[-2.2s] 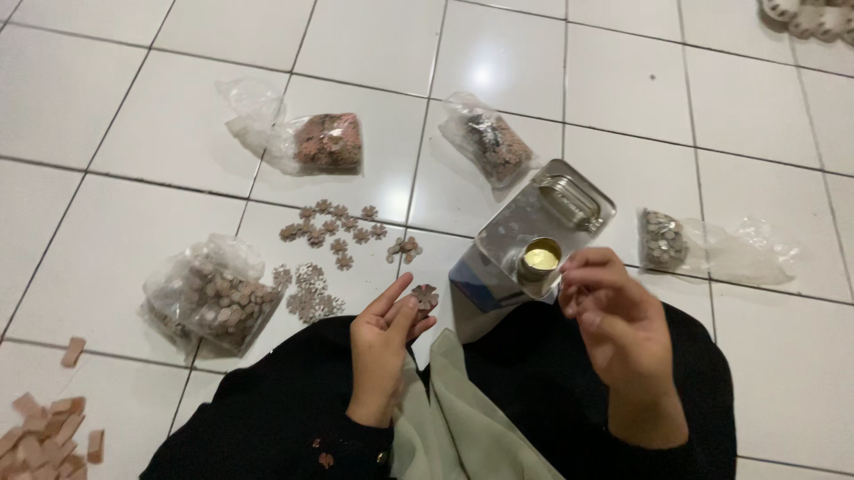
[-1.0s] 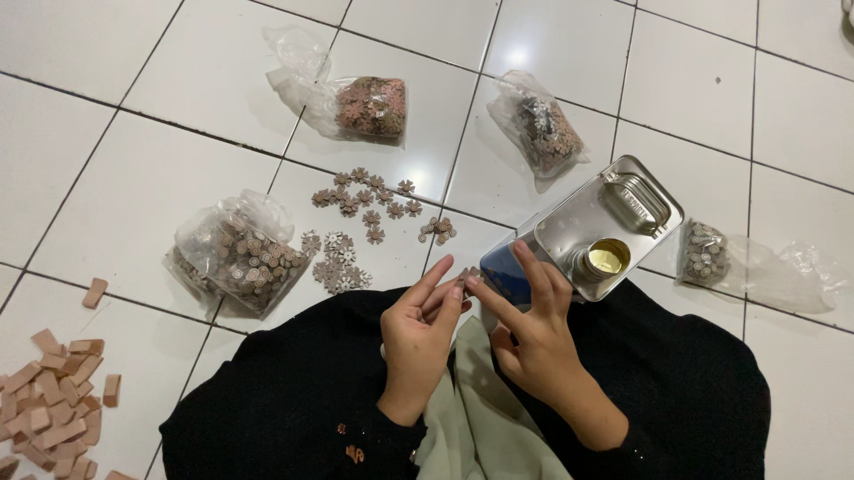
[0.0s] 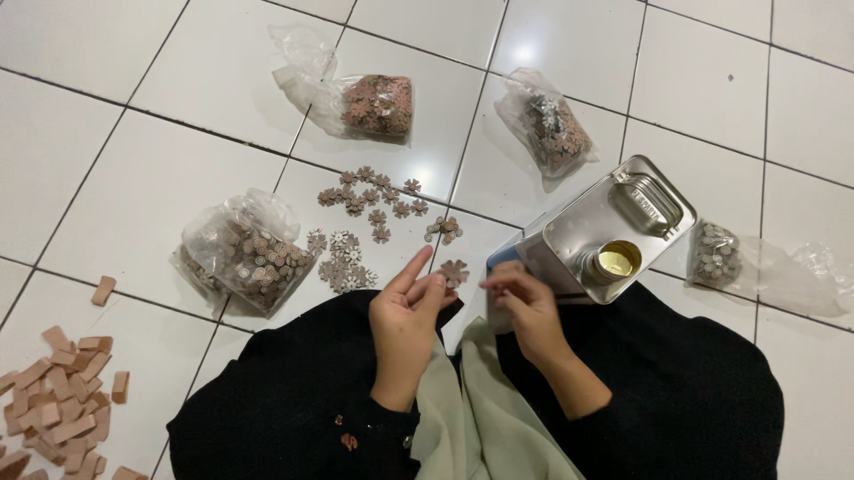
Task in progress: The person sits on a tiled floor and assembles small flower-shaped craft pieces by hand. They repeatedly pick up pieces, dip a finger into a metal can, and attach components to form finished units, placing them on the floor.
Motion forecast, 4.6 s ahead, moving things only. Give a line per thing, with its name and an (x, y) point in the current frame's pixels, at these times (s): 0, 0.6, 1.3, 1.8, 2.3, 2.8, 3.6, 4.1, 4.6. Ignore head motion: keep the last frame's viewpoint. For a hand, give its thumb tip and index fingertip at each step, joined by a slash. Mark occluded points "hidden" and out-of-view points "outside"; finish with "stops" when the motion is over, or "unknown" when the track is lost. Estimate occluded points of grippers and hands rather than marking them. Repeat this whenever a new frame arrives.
brown flower cutout: (454, 273) (403, 223) (402, 215) (403, 207) (406, 206) (403, 204) (399, 209) (405, 213) (377, 175)
small round flower center: hidden hidden (432, 207) (415, 196) (407, 193) (403, 205) (399, 209) hidden hidden
left hand: (440, 275)/(429, 243) (389, 229)/(379, 206) (390, 218)/(380, 196) (390, 211)/(379, 190) (396, 210)/(383, 189) (393, 210)/(381, 188) (393, 209)/(375, 189) (405, 214)/(377, 188) (300, 206)/(264, 185)
right hand: (496, 299)/(484, 283) (408, 228)/(401, 200) (432, 203)/(438, 174) (424, 205)/(433, 177) (413, 204)/(414, 179) (421, 209)/(411, 184) (455, 201)/(439, 173) (428, 202)/(423, 181) (379, 168)/(390, 152)

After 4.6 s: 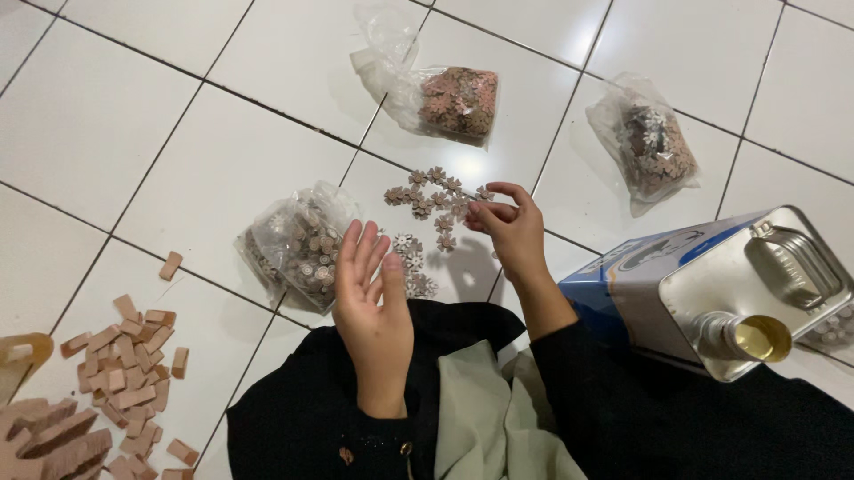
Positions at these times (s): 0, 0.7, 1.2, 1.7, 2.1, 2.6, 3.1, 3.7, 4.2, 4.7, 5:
brown flower cutout: hidden hidden (451, 328) (593, 404) (624, 391) (615, 385) (620, 391) (590, 369) stops
left hand: (396, 258)/(357, 227) (277, 297)/(295, 274) (444, 305)/(446, 294) (590, 395)/(591, 373) (616, 394)/(615, 366) (608, 390)/(608, 361) (611, 395)/(606, 358) (574, 380)/(563, 334) stops
right hand: (475, 203)/(487, 184) (401, 292)/(401, 253) (456, 337)/(470, 281) (787, 461)/(829, 428) (773, 435)/(805, 403) outside outside (638, 437)/(610, 396) (633, 436)/(603, 392) stops

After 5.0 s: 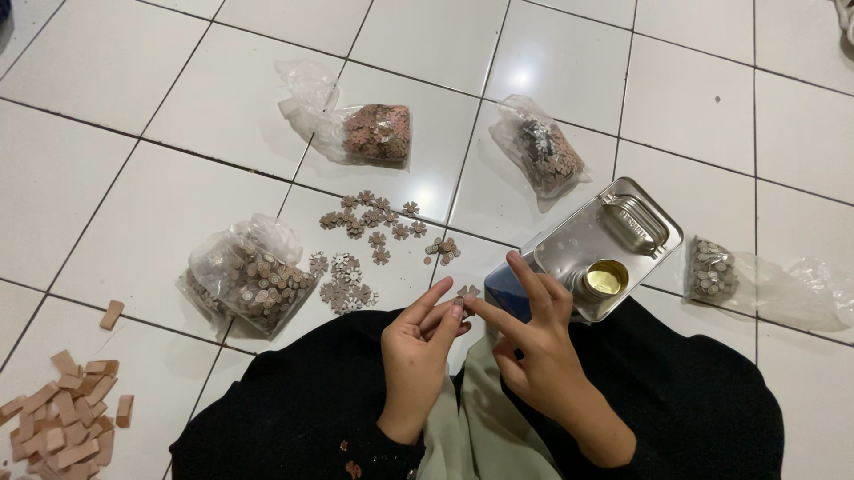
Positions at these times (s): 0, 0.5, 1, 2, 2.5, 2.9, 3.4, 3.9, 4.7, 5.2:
brown flower cutout: (468, 296) (439, 287) (389, 255) (396, 241) (398, 240) (396, 242) (395, 241) (399, 241) (412, 245) (409, 243)
small round flower center: hidden hidden hidden (427, 228) (428, 226) (428, 228) (430, 227) (434, 230) (413, 232) (408, 240)
left hand: (456, 308)/(450, 278) (428, 293)/(419, 266) (378, 263)/(371, 242) (385, 247)/(379, 227) (387, 246)/(381, 226) (386, 248)/(380, 228) (386, 248)/(380, 228) (389, 248)/(382, 228) (402, 251)/(396, 229) (400, 251)/(394, 229)
right hand: (509, 346)/(467, 304) (499, 324)/(486, 313) (429, 259)/(429, 236) (433, 231)/(445, 197) (434, 231)/(445, 195) (434, 233)/(444, 198) (436, 231)/(446, 196) (442, 229)/(451, 195) (419, 242)/(430, 213) (413, 246)/(417, 217)

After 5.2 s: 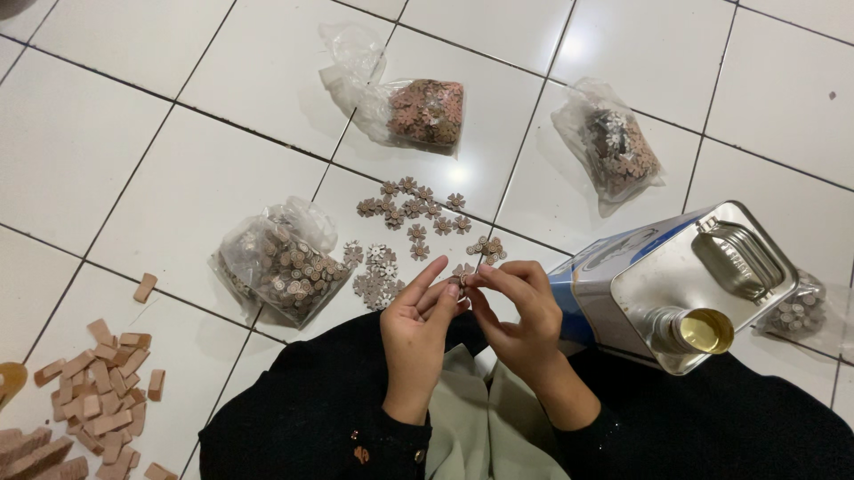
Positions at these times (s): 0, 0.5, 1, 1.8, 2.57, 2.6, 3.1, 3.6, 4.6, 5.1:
brown flower cutout: hidden hidden hidden hidden hidden hidden (377, 296) (401, 303) (476, 351) (502, 332)
left hand: (452, 288)/(446, 257) (437, 284)/(432, 257) (452, 287)/(434, 253) (453, 292)/(404, 240) (289, 290)/(307, 275) (282, 295)/(303, 281) (270, 282)/(289, 270) (387, 295)/(395, 282) (475, 348)/(482, 326) (494, 335)/(501, 312)
right hand: (470, 287)/(482, 262) (525, 281)/(524, 249) (499, 275)/(498, 238) (478, 283)/(484, 248) (438, 293)/(436, 267) (433, 294)/(431, 268) (373, 292)/(380, 253) (411, 301)/(424, 256) (824, 450)/(798, 390) (769, 405)/(728, 374)

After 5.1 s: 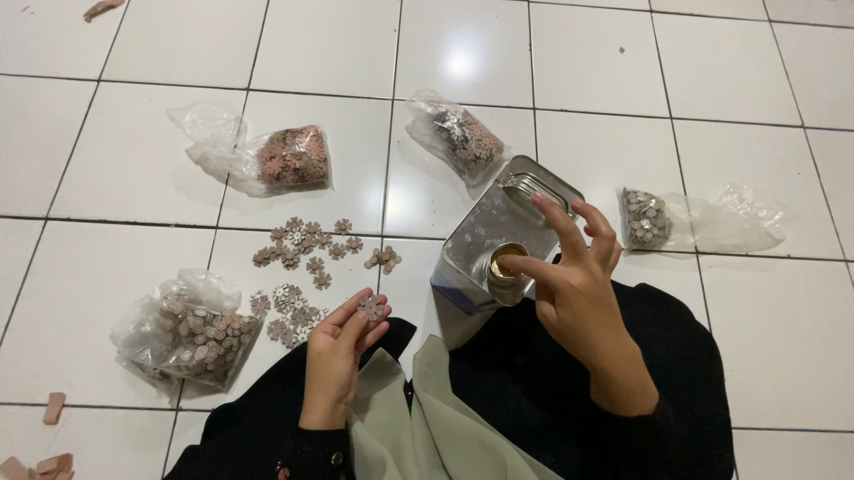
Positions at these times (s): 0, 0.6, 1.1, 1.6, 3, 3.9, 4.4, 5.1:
brown flower cutout: (372, 307) (376, 312) (392, 321) (392, 329) (382, 328) (305, 262) (310, 257) (311, 257)
small round flower center: hidden hidden hidden hidden hidden hidden (343, 235) (299, 244)
left hand: (362, 310)/(369, 291) (363, 316)/(368, 294) (381, 330)/(379, 301) (381, 337)/(379, 305) (373, 343)/(366, 309) (296, 272)/(289, 254) (302, 266)/(293, 249) (303, 266)/(294, 248)
right hand: (546, 282)/(507, 268) (588, 278)/(545, 241) (566, 327)/(537, 314) (446, 354)/(389, 337) (422, 342)/(377, 331) (344, 253)/(328, 230) (343, 229)/(344, 197) (308, 254)/(302, 222)

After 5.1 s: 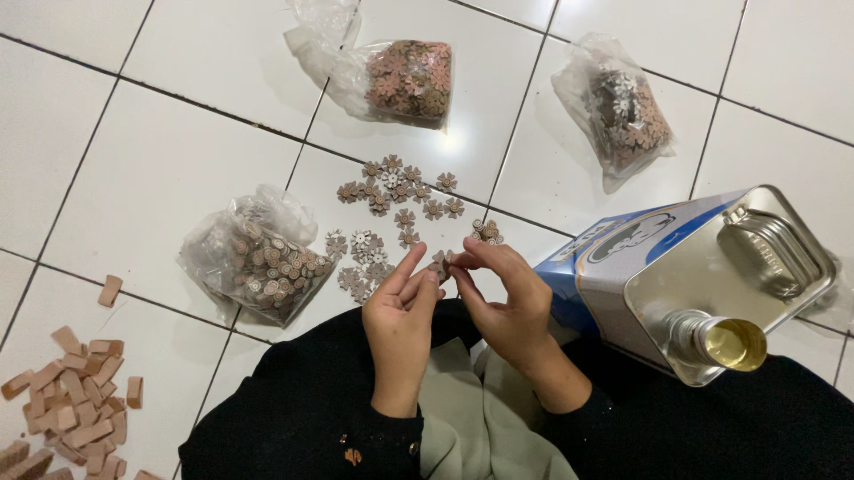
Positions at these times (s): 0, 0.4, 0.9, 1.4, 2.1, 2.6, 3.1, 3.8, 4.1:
brown flower cutout: hidden hidden hidden hidden hidden hidden (374, 327) (515, 369) (528, 363)
left hand: (433, 276)/(422, 243) (429, 277)/(419, 244) (430, 275)/(415, 243) (443, 279)/(417, 242) (325, 278)/(305, 263) (244, 324)/(252, 292) (316, 334)/(306, 312) (500, 377)/(507, 339) (516, 367)/(520, 333)
right hand: (452, 271)/(468, 238) (449, 276)/(448, 243) (513, 262)/(503, 226) (474, 264)/(465, 228) (461, 270)/(462, 244) (360, 299)/(357, 256) (379, 331)/(397, 283) outside/(760, 449) (712, 457)/(754, 426)

